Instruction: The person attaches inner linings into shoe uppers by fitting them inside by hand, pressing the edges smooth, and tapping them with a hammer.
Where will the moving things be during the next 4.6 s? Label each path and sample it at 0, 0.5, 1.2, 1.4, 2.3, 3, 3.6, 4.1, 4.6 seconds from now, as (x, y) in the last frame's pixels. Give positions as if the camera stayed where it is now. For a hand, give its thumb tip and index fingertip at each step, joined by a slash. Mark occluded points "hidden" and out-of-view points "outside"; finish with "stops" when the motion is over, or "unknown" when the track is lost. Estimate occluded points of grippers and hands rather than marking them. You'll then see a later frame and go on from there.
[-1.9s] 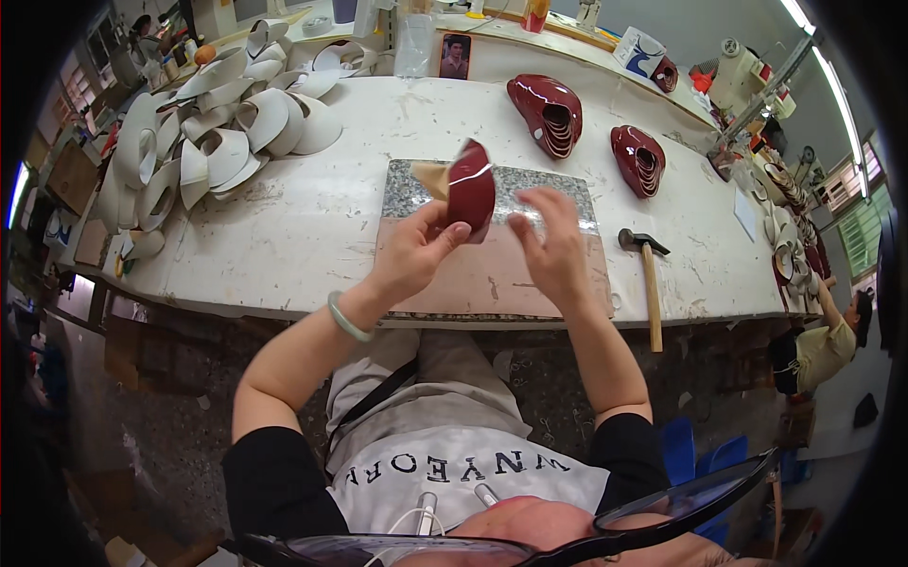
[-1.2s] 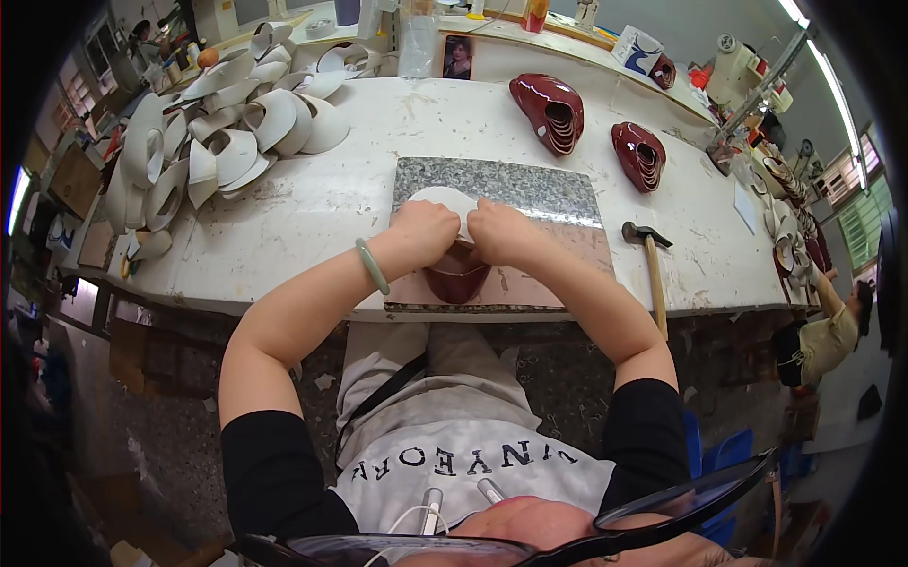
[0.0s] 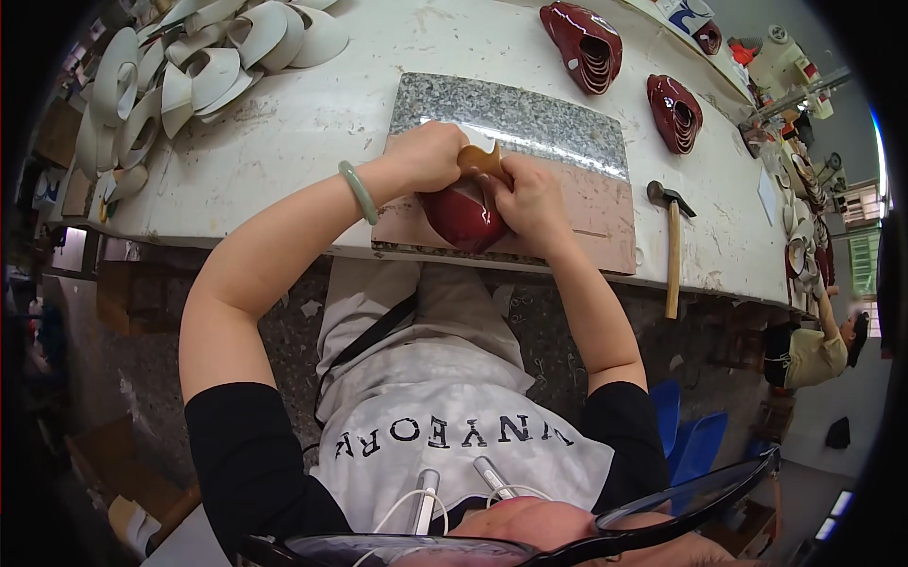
red patent shoe upper with tan lining: (467, 198) (466, 206) (476, 227) (472, 227) (481, 229) (466, 221) (473, 207) (484, 203) (527, 186)
hammer with wooden handle: (674, 234) (674, 234) (674, 234) (674, 234) (674, 234) (674, 234) (674, 234) (674, 234) (650, 177)
left hand: (469, 168)/(458, 164) (475, 173)/(455, 158) (462, 202)/(465, 187) (466, 201)/(460, 190) (503, 190)/(488, 171) (462, 202)/(446, 174) (440, 172)/(440, 157) (442, 165)/(440, 142) (516, 144)/(514, 140)
right hand: (483, 181)/(502, 180) (516, 191)/(512, 162) (498, 209)/(506, 193) (500, 204)/(504, 195) (522, 225)/(519, 175) (483, 188)/(491, 175) (484, 232)/(453, 208) (566, 166)/(582, 122) (632, 201)/(654, 161)

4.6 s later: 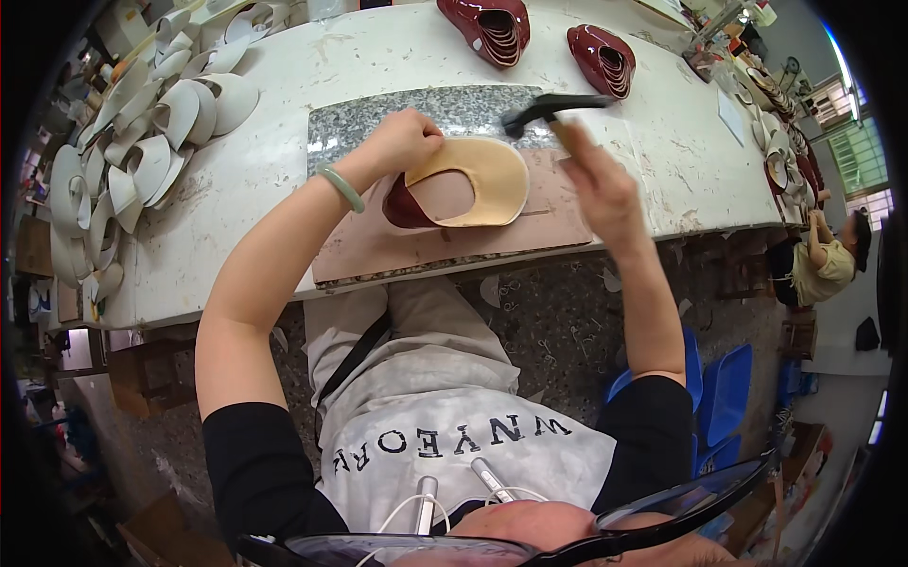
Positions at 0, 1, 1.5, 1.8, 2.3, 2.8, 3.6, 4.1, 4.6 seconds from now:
red patent shoe upper with tan lining: (461, 181) (489, 210) (446, 197) (387, 202) (313, 223) (312, 226) (416, 164) (482, 19) (484, 13)
hammer with wooden handle: (570, 137) (530, 208) (460, 230) (431, 235) (394, 237) (345, 227) (636, 185) stops
left hand: (437, 144)/(437, 140) (467, 170)/(471, 160) (389, 216)/(387, 201) (349, 248)/(337, 244) (331, 264)/(297, 257) (301, 259)/(296, 256) (373, 154)/(381, 152) (285, 164)/(286, 156) (197, 107)/(184, 98)
right hand: (565, 168)/(573, 119) (541, 243)/(528, 197) (488, 257)/(463, 210) (460, 260)/(428, 219) (435, 259)/(396, 223) (385, 250)/(348, 214) (553, 180)/(539, 145) (491, 84)/(493, 74) (483, 54)/(490, 26)

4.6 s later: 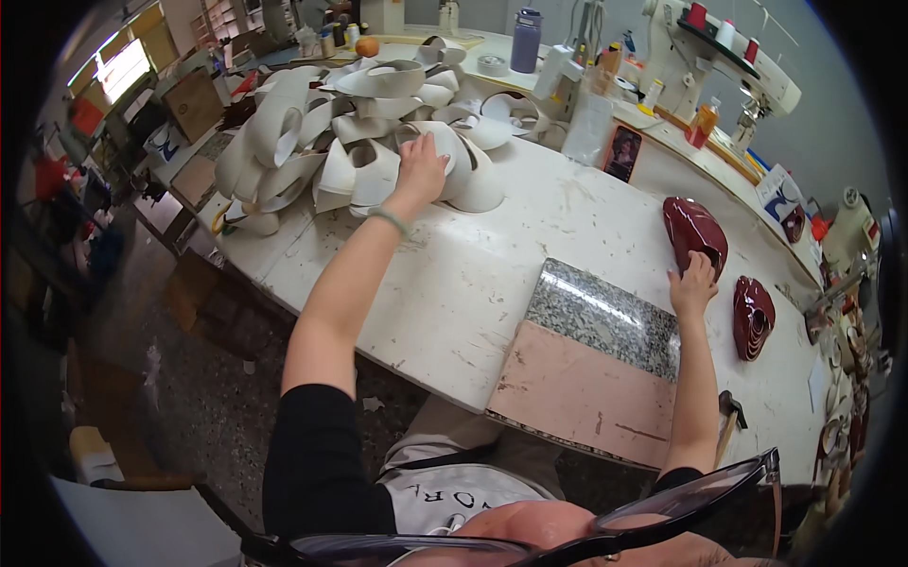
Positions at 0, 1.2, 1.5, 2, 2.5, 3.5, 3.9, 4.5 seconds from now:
red patent shoe upper with tan lining: hidden (618, 211) (626, 288) (629, 380) (607, 383) (642, 367) (634, 356) (599, 369)
white inside-out shoe upper: (433, 153) (408, 190) (431, 190) stops
left hand: (444, 160)/(437, 141) (391, 161)/(401, 163) (543, 271)/(544, 257) (605, 343)/(608, 331) (611, 332)/(596, 337) (604, 355)/(621, 353) (597, 438)/(590, 418) (559, 391)/(556, 378)
right hand: (675, 274)/(692, 254) (634, 178)/(639, 164) (622, 318)/(656, 274) (601, 357)/(596, 333) (597, 346)/(585, 343) (713, 347)/(697, 323) (650, 367)/(652, 356) (594, 398)/(602, 391)

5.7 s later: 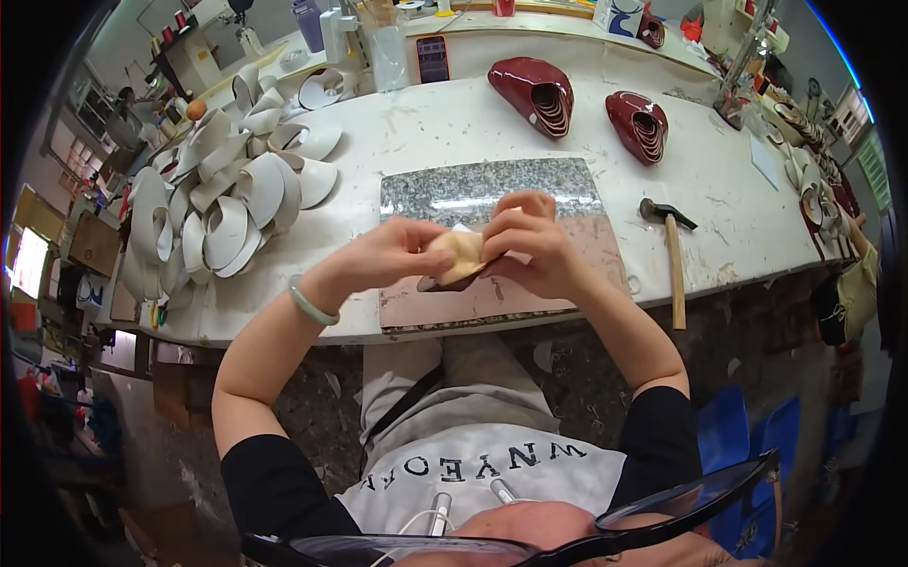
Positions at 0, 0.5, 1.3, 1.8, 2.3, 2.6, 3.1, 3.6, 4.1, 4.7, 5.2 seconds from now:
red patent shoe upper with tan lining: (457, 259) (461, 290) (460, 215) (448, 219) (415, 224) (414, 224) (396, 242) (470, 206) (458, 204) (441, 243) (464, 248)
left hand: (453, 256)/(465, 260) (435, 299)/(449, 286) (458, 267)/(453, 267) (435, 272)/(431, 264) (408, 269)/(402, 259) (408, 271)/(407, 265) (406, 263)/(406, 253) (442, 251)/(439, 255) (447, 245)/(460, 229) (433, 253)/(424, 232) (417, 238)/(408, 241)
right hand: (486, 271)/(491, 260) (529, 302)/(515, 305) (503, 292)/(496, 287) (476, 291)/(479, 291) (463, 292)/(453, 284) (455, 294)/(448, 285) (445, 274)/(438, 265) (508, 262)/(505, 265) (465, 227)/(460, 220) (460, 304)/(471, 292) (512, 249)/(516, 247)

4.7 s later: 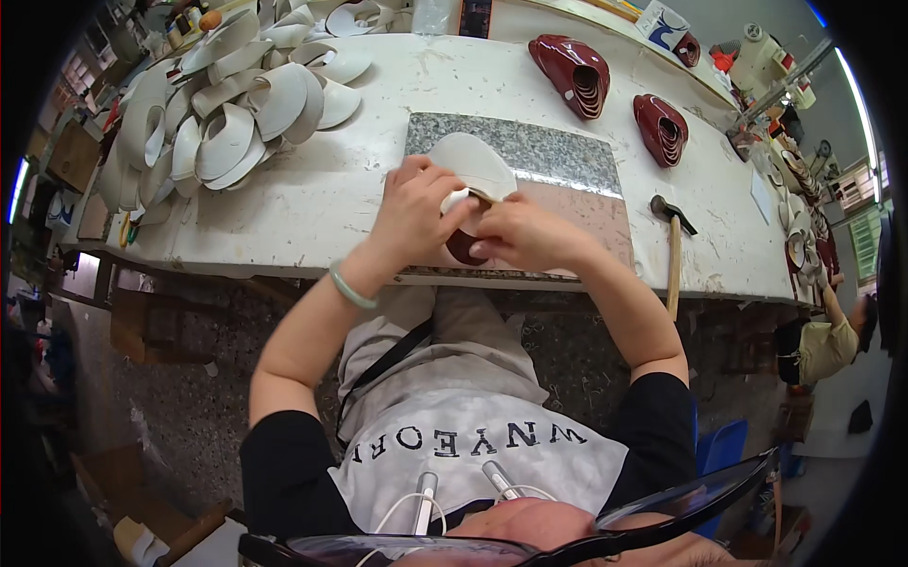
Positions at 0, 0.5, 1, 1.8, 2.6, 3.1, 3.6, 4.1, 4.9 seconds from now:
red patent shoe upper with tan lining: (471, 191) (485, 203) (484, 214) (489, 224) (483, 237) (493, 233) (483, 225) (478, 226) (480, 216)
left hand: (462, 200)/(455, 177) (441, 182)/(430, 184) (486, 202)/(481, 188) (504, 201)/(477, 185) (484, 218)/(473, 206) (489, 215)/(478, 202) (487, 213)/(477, 190) (471, 208)/(461, 189) (455, 188)/(453, 173)
right hand: (479, 257)/(489, 248) (530, 214)/(535, 213) (501, 205)/(516, 206) (529, 232)/(518, 204) (502, 220)/(511, 215) (549, 203)/(554, 177) (523, 232)/(517, 196) (496, 205)/(497, 193) (489, 236)/(461, 213)

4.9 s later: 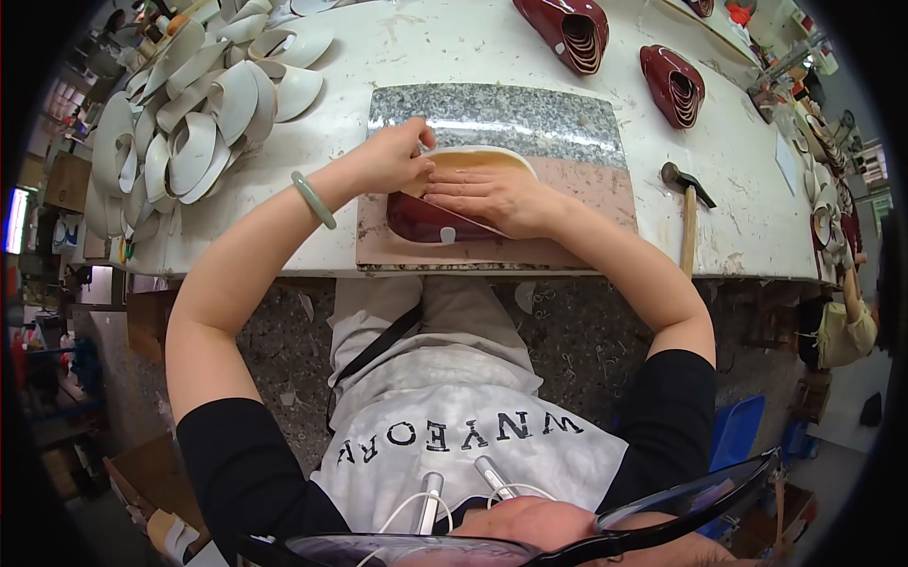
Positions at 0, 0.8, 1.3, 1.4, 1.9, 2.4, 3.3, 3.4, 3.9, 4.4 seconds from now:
red patent shoe upper with tan lining: (457, 196) (514, 180) (530, 178) (528, 177) (560, 191) (522, 184) (389, 178) (377, 181) (379, 185) (413, 155)
hammer with wooden handle: (690, 214) (686, 188) (595, 164) (587, 175) (586, 214) (537, 200) (450, 190) (431, 207) (381, 203) (687, 187)
left hand: (428, 165)/(426, 148) (499, 139)/(490, 137) (513, 133)/(513, 136) (512, 130)/(512, 134) (541, 150)/(543, 139) (454, 193)/(463, 171) (388, 231)/(361, 207) (389, 232)/(357, 208) (354, 219)/(339, 207) (363, 167)/(361, 157)
right hand: (468, 217)/(431, 197) (673, 204)/(688, 194) (597, 206)/(598, 161) (600, 209)/(600, 165) (603, 248)/(598, 201) (560, 244)/(544, 198) (502, 230)/(472, 183) (488, 232)/(456, 186) (453, 225)/(414, 177) (685, 207)/(689, 208)

